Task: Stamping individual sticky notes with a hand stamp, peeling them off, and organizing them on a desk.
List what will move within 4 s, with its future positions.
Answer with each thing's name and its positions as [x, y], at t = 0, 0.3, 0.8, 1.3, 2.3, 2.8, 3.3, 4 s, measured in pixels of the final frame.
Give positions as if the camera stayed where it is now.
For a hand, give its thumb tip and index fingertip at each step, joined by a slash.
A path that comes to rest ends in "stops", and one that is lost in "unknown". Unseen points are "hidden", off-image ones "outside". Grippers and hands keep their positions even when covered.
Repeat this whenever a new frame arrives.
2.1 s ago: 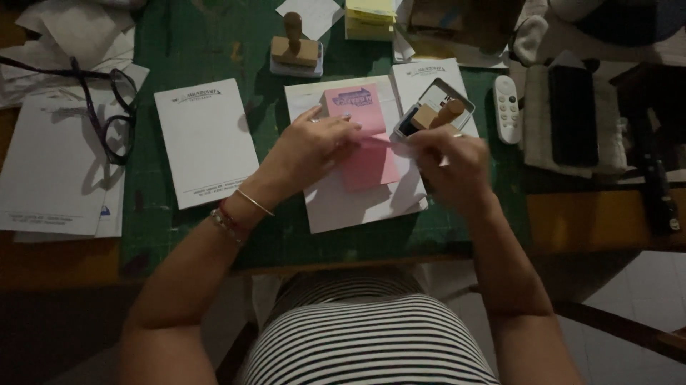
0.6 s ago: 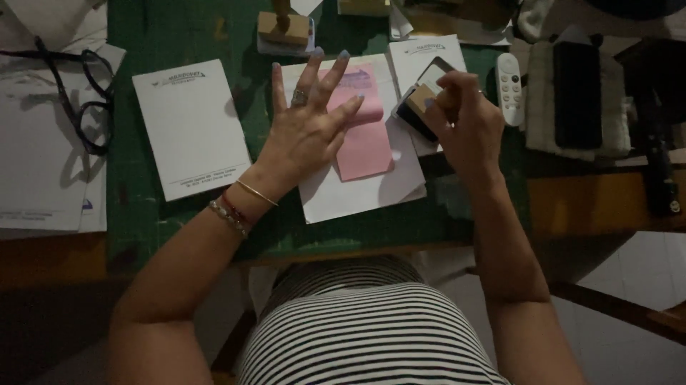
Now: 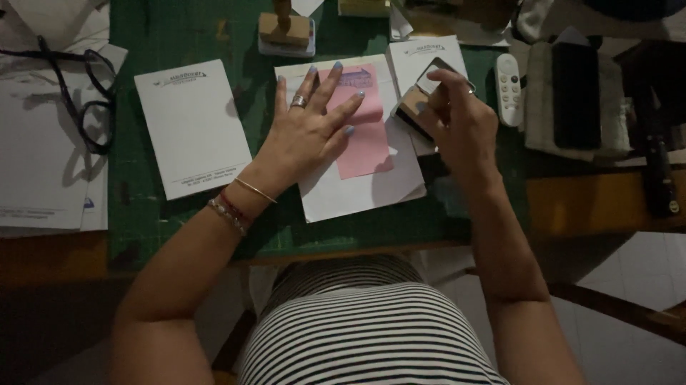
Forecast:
wooden hand stamp: [422, 105] [398, 134] [360, 159] [359, 158] [425, 107] stops
left hand: [351, 130]/[361, 93] [348, 128]/[361, 95] [346, 126]/[361, 95] [348, 129]/[362, 96] [367, 186]/[378, 109] [363, 168]/[377, 111] [345, 139]/[356, 107] [347, 113]/[364, 85]
right hand: [426, 104]/[435, 78] [417, 132]/[419, 120] [365, 156]/[369, 147] [363, 155]/[370, 145] [428, 100]/[447, 88] stops

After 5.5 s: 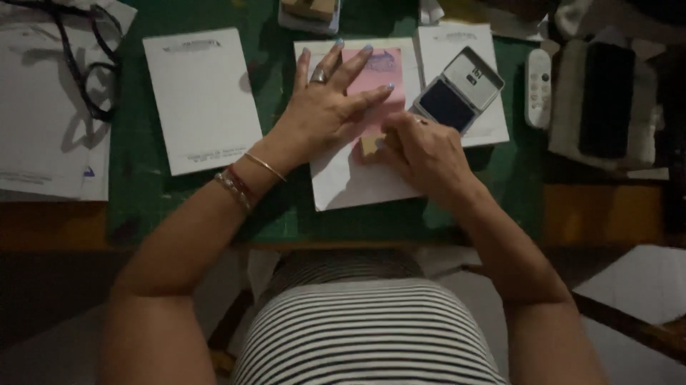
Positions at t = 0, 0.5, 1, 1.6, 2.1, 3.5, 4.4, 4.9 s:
wooden hand stamp: [375, 143] [377, 141] [448, 99] [452, 107] stops
yellow and pink sticky note pad: [375, 107] [378, 107] [379, 110] [378, 110] [382, 98] [381, 93] [377, 106] [379, 104]
left hand: [372, 117]/[389, 89] [371, 115]/[389, 87] [365, 112]/[382, 76] [363, 102]/[368, 57] [361, 96]/[367, 54] [374, 121]/[374, 123] [322, 64]/[328, 29] [320, 64]/[328, 30]
right hand: [378, 142]/[391, 127] [379, 149]/[388, 121] [459, 94]/[475, 88] [445, 108]/[454, 102] [398, 111]/[410, 117] [395, 118]/[401, 115] [372, 109]/[358, 30] [377, 111]/[363, 48]

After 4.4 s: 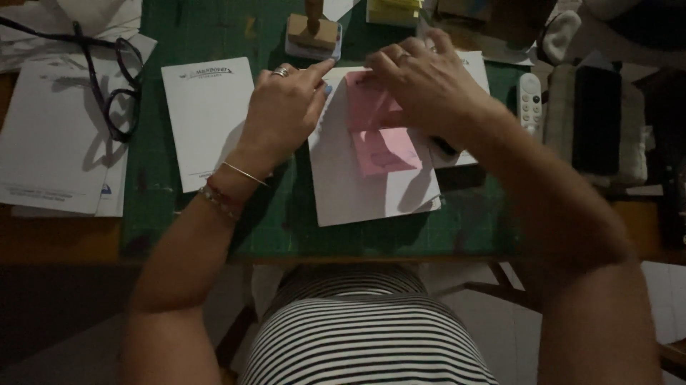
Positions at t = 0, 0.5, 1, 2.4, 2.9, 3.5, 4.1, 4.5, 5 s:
yellow and pink sticky note pad: [378, 126] [380, 125] [375, 133] [376, 124] [371, 103] [364, 137] [357, 143] stops
small cardboard box: [482, 21] [482, 21] [482, 21] [482, 21] [482, 21] [494, 2] [494, 4] outside outside
left hand: [326, 89]/[332, 58] [325, 89]/[333, 58] [322, 86]/[329, 55] [370, 161]/[380, 95] [364, 150]/[372, 86] [332, 147]/[375, 120] [366, 158]/[393, 104] [423, 0]/outside [441, 14]/outside
right hand: [373, 129]/[360, 58] [379, 131]/[365, 74] [375, 101]/[370, 78] [394, 144]/[386, 116] [369, 122]/[357, 107] [466, 19]/outside [472, 14]/outside outside outside

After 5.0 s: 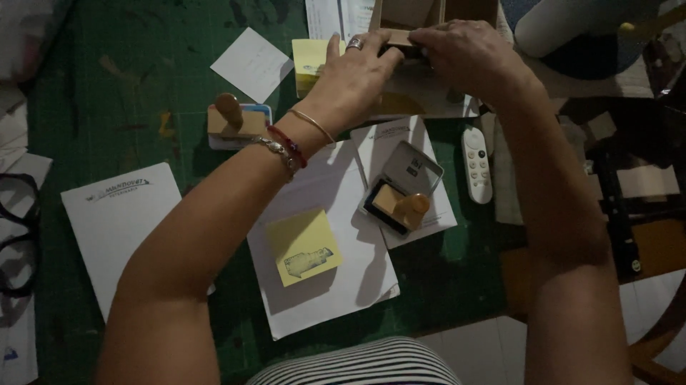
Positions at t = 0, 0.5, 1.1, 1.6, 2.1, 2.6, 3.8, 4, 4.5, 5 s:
yellow and green sticky note pad: [311, 64] [311, 64] [311, 64] [311, 64] [311, 64] [311, 64] [341, 78] [332, 106] [334, 152] [343, 190]
small cardboard box: [434, 32] [435, 32] [435, 35] [435, 46] [439, 47] [440, 47] [432, 51] stops
loose pink sticky notes: hidden hidden hidden [407, 87] [405, 29] [318, 23] [284, 93] [289, 96] [299, 103] [299, 103]
left hand: [377, 86]/[404, 53] [372, 102]/[393, 70] [356, 82]/[383, 69] [359, 84]/[376, 75] [364, 109]/[371, 98] [366, 117]/[381, 101] [301, 156]/[294, 101] [301, 158]/[304, 127] [302, 197]/[292, 162] [267, 217]/[305, 179]
right hand: [425, 51]/[410, 34] [425, 78]/[410, 43] [410, 67]/[406, 59] [424, 97]/[421, 98] [415, 51]/[431, 48] [377, 41]/[376, 25] [380, 83]/[345, 80] [359, 88]/[353, 106] [387, 136]/[332, 129] [363, 184]/[334, 202]

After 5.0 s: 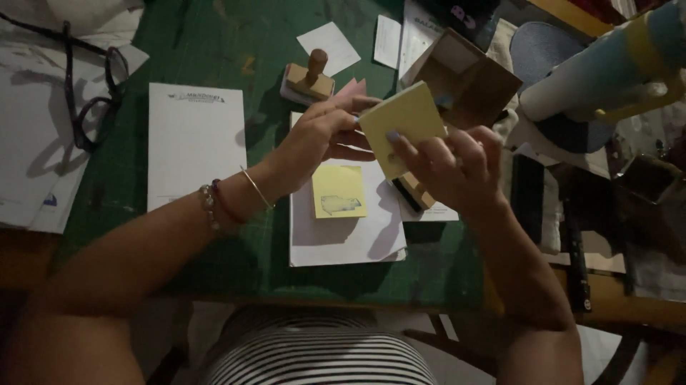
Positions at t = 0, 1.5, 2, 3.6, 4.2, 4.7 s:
yellow and pink sticky note pad: [339, 192] [441, 78] [439, 67] [503, 78] [499, 78] [484, 59]
yellow and green sticky note pad: [403, 128] [350, 87] [358, 101] [458, 69] [451, 75] [449, 74]
left hand: [354, 119]/[384, 105] [328, 80]/[338, 60] [341, 91]/[348, 75] [455, 79]/[480, 45] [445, 74]/[481, 36] [425, 80]/[464, 42]
right hand: [415, 133]/[399, 130] [441, 106]/[455, 57] [449, 84]/[444, 67] [511, 97]/[526, 70] [510, 100]/[522, 68] [482, 81]/[504, 57]

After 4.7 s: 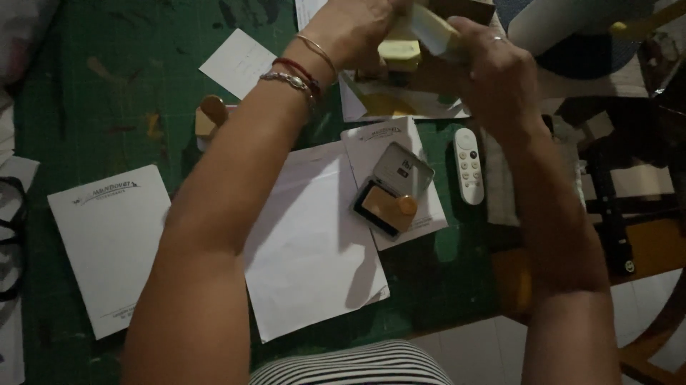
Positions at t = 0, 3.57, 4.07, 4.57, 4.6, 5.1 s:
yellow and pink sticky note pad: [433, 30] hidden hidden [421, 28] [421, 31] [403, 44]
yellow and green sticky note pad: [399, 53] hidden hidden hidden hidden [399, 67]
small blue paper tab: hidden [403, 82] [421, 67] [422, 75] [423, 76] [426, 53]
right hand: [436, 61]/[456, 24] [413, 72]/[434, 76] [424, 74]/[419, 79] [430, 84]/[421, 79] [432, 85]/[422, 78] [429, 67]/[428, 44]

